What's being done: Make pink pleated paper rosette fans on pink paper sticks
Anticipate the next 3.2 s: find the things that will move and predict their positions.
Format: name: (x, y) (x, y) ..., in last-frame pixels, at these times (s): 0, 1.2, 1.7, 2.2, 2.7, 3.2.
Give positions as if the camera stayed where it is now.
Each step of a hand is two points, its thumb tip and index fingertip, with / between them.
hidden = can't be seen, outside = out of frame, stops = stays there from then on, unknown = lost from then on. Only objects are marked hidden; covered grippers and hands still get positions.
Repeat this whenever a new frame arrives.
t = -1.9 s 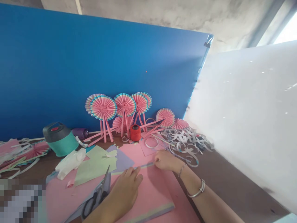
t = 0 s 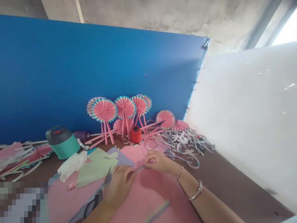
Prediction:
pink paper sheet with striped edges: (138, 196) (137, 191) (134, 180) (134, 179) (133, 159) (138, 159)
left hand: (135, 172)/(135, 176) (130, 170)/(130, 177) (122, 160)/(122, 167) (123, 159)/(124, 165) (120, 150)/(120, 149) (119, 182)/(127, 169)
right hand: (144, 169)/(145, 168) (153, 151)/(153, 155) (160, 141)/(159, 141) (150, 149)/(155, 154) (152, 138)/(150, 139) (154, 173)/(149, 173)

